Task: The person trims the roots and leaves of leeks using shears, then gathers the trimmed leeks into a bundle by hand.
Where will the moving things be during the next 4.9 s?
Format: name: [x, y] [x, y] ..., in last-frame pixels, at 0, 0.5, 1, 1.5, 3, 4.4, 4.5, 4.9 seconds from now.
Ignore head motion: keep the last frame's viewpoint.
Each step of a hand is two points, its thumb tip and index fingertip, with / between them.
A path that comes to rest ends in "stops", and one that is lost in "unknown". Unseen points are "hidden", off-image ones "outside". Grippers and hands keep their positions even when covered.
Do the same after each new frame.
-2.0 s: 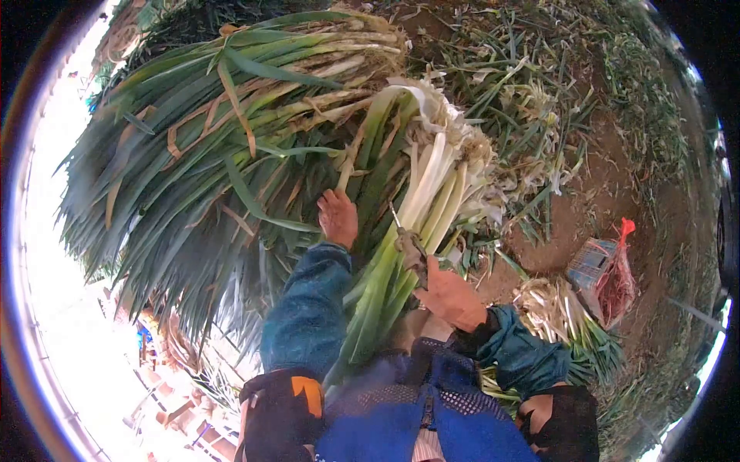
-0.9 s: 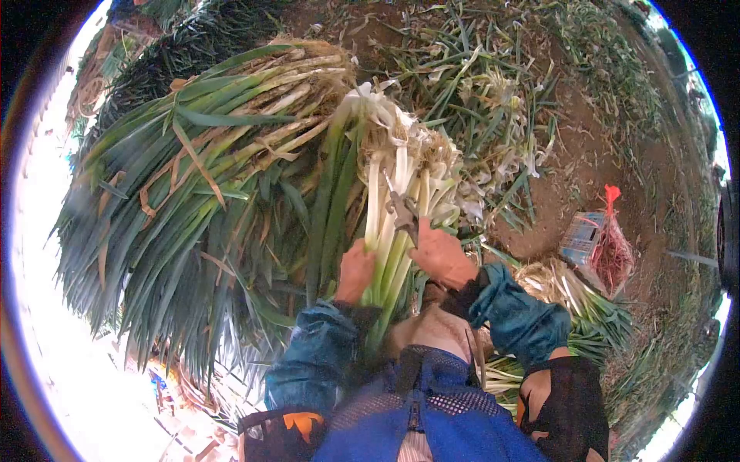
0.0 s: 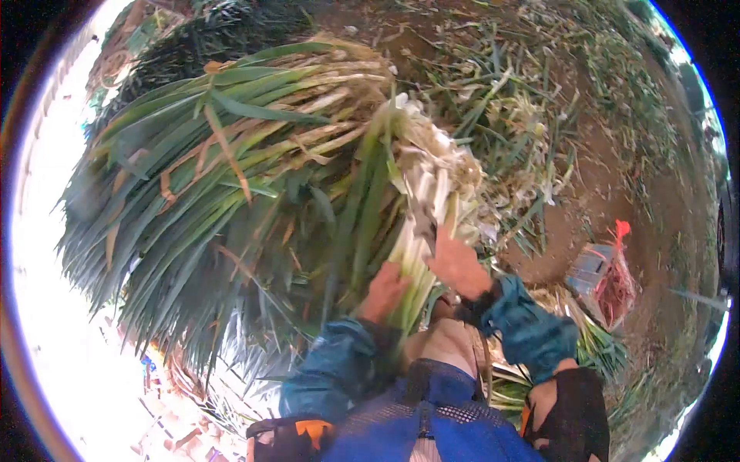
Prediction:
metal shears: [423, 219] [414, 243] [359, 275] [382, 267] [381, 245] [409, 228] [408, 226] [392, 247]
single leek: [405, 237] [383, 217] stops
single leek: hidden [258, 183] [311, 227] [341, 218] [354, 254] [369, 259] [381, 255] [323, 285]
left hand: [406, 279]/[403, 269] [218, 221]/[207, 200] [289, 295]/[278, 282] [345, 254]/[338, 244] [350, 303]/[345, 279] [366, 310]/[363, 284] [373, 301]/[372, 276] [243, 201]/[240, 189]
right hand: [428, 259]/[441, 242] [421, 286]/[438, 260] [379, 319]/[390, 285] [394, 310]/[405, 278] [394, 282]/[405, 263] [409, 271]/[421, 248] [412, 269]/[424, 250] [403, 287]/[415, 263]

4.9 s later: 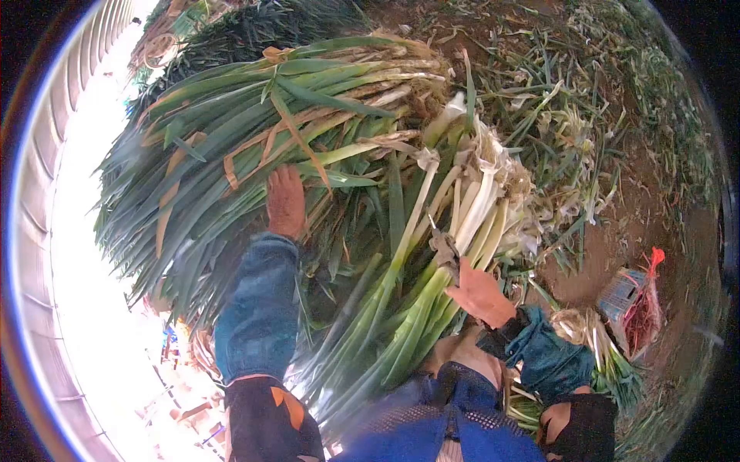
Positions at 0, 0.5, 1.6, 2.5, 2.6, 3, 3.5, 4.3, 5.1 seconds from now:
metal shears: [444, 249] [429, 261] [416, 283] [410, 262] [408, 244] [410, 255] [427, 238] [428, 225] [437, 245]
single leek: [402, 248] [402, 248] [402, 248] [402, 248] [402, 248] [402, 248] [402, 248] [402, 248] [375, 235]
single leek: [330, 157] [340, 163] [376, 224] [379, 266] [381, 267] [382, 269] [394, 275] [399, 274] [386, 236]
left hand: [298, 187]/[295, 175] [312, 183]/[308, 175] [380, 252]/[368, 243] [385, 305]/[376, 288] [386, 309]/[377, 290] [391, 313]/[386, 298] [396, 320]/[394, 313] [400, 322]/[402, 313] [384, 266]/[372, 248]
right hand: [450, 290]/[464, 268] [435, 308]/[450, 281] [427, 325]/[439, 297] [419, 298]/[436, 266] [418, 283]/[435, 253] [423, 290]/[438, 260] [436, 277]/[453, 246] [439, 256]/[450, 230] [443, 286]/[458, 258]

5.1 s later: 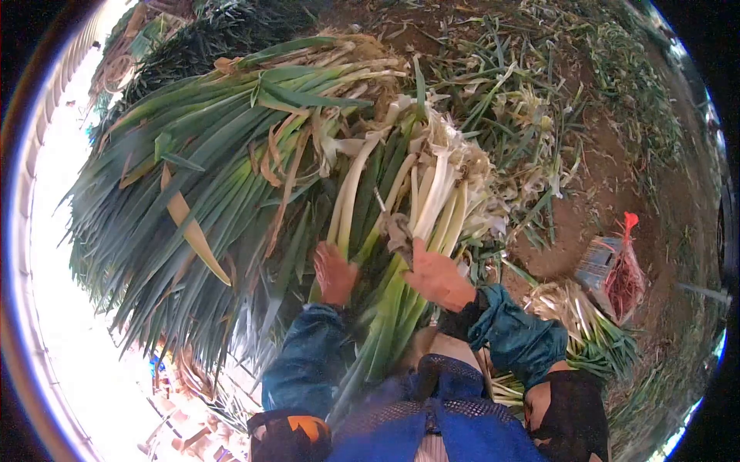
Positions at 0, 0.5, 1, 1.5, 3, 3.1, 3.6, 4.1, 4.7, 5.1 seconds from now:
metal shears: [397, 232] [430, 210] [420, 239] [472, 262] hidden hidden hidden hidden hidden hidden
bundle of trimmed leeks: [430, 229] [430, 229] [430, 229] [430, 229] [414, 280] [423, 273] [446, 270] [447, 250] [455, 228] [457, 219]
single leek: [334, 231] [390, 237] [401, 257] [427, 246] hidden hidden hidden hidden hidden hidden
single leek: [346, 231] [398, 236] [407, 248] [413, 239] [402, 233] [400, 234] [393, 243] [406, 236] [385, 229] [388, 228]
left hand: [348, 261]/[334, 245] [397, 286]/[386, 267] [399, 299]/[387, 275] [394, 276]/[385, 258] [388, 273]/[388, 244] [388, 274]/[386, 236] [387, 283]/[383, 242] [411, 254]/[380, 222] [392, 258]/[370, 224] [395, 255]/[374, 223]
right hand: [407, 272]/[420, 243] [431, 249]/[449, 232] [425, 273]/[440, 254] [468, 299]/[480, 285] [473, 424]/[478, 422] [484, 391]/[489, 386] [427, 273]/[434, 262] [525, 180]/[515, 182] [438, 259]/[441, 255] [443, 249]/[441, 250]

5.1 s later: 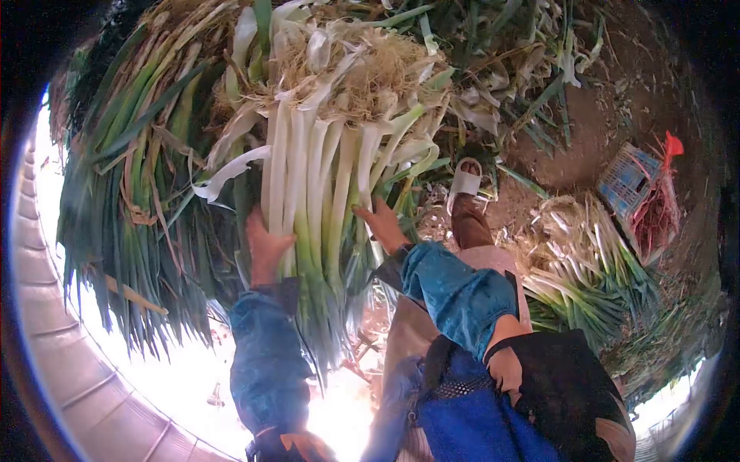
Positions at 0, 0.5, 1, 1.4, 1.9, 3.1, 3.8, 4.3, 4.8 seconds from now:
bundle of trimmed leeks: [318, 208] [302, 202] [284, 228] [281, 231] [296, 218] [301, 247] [292, 259] [303, 255] [302, 262]
clump of leek peelings: hidden hidden [223, 107] [257, 111] outside hidden hidden hidden hidden
loose green leek leaf: hidden hidden hidden hidden hidden [276, 173] [264, 176] [294, 23] [196, 8]
left hand: [292, 234]/[259, 204] [307, 234]/[262, 203] [321, 242]/[274, 210] [319, 240]/[276, 217] [333, 242]/[295, 211] [337, 256]/[299, 231] [300, 236]/[282, 231] [310, 245]/[300, 245] [311, 257]/[303, 254]
right hand: [355, 211]/[365, 201] [342, 206]/[350, 202] [246, 162]/[210, 142] [269, 158]/[261, 158] outside [281, 154]/[259, 149] [279, 175]/[263, 160] outside [280, 136]/[252, 117]

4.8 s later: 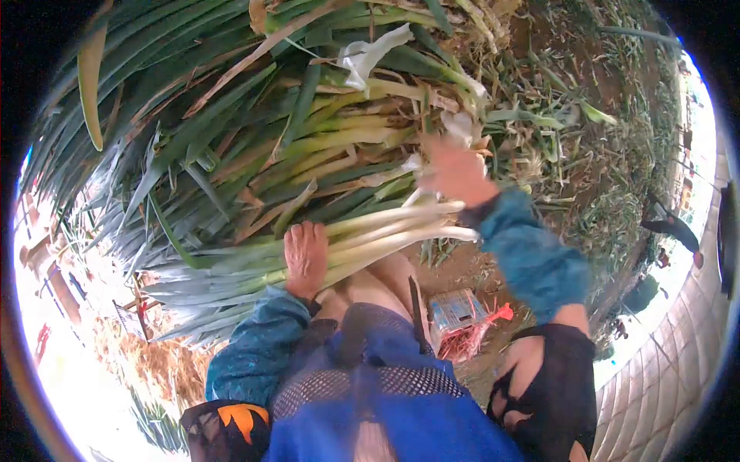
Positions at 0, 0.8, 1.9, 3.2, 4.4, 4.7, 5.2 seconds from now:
bundle of trimmed leeks: [341, 248] [342, 249] [363, 248] [353, 249] [380, 246] stops
single leek: hidden hidden hidden [391, 190] [421, 167] [435, 156] [360, 209]
strip of leek skin: hidden hidden hidden hidden [596, 102] [581, 130] [545, 174]
left hand: [323, 240]/[318, 231] [330, 248]/[321, 239] [337, 251]/[327, 240] [330, 239]/[327, 236] outside [362, 190]/[352, 183] [322, 238]/[316, 221]
right hand: [431, 171]/[436, 137] [432, 176]/[435, 151] [632, 145]/[636, 151] [525, 152]/[528, 147] [567, 184]/[584, 170] [502, 128]/[505, 113] [528, 188]/[537, 175]

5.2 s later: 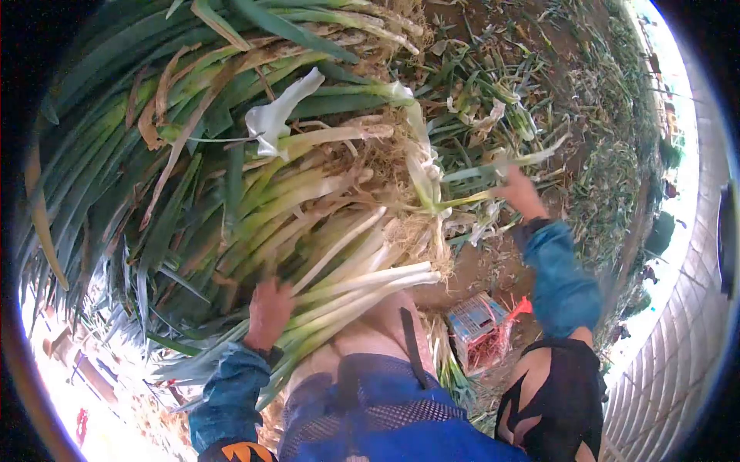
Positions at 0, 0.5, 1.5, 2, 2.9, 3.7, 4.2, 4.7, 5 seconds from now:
bundle of trimmed leeks: [324, 310] [332, 308] [302, 321] [316, 316] [313, 306] [332, 310] [334, 312] [338, 314] [337, 319]
single leek: [324, 263] [345, 280] hidden hidden hidden hidden hidden hidden hidden
left hand: [295, 300]/[285, 286] [336, 308]/[316, 294] [332, 306]/[296, 278] [324, 302]/[309, 293] [307, 286]/[298, 270] [322, 296]/[307, 276] [323, 296]/[309, 279] stops
right hand: [493, 187]/[502, 169] [462, 183]/[466, 179] [335, 266]/[333, 261] [367, 238]/[362, 222] [366, 229]/[353, 208] [336, 251]/[320, 235] [322, 243]/[324, 239] [308, 251]/[309, 246] [323, 283]/[312, 275]

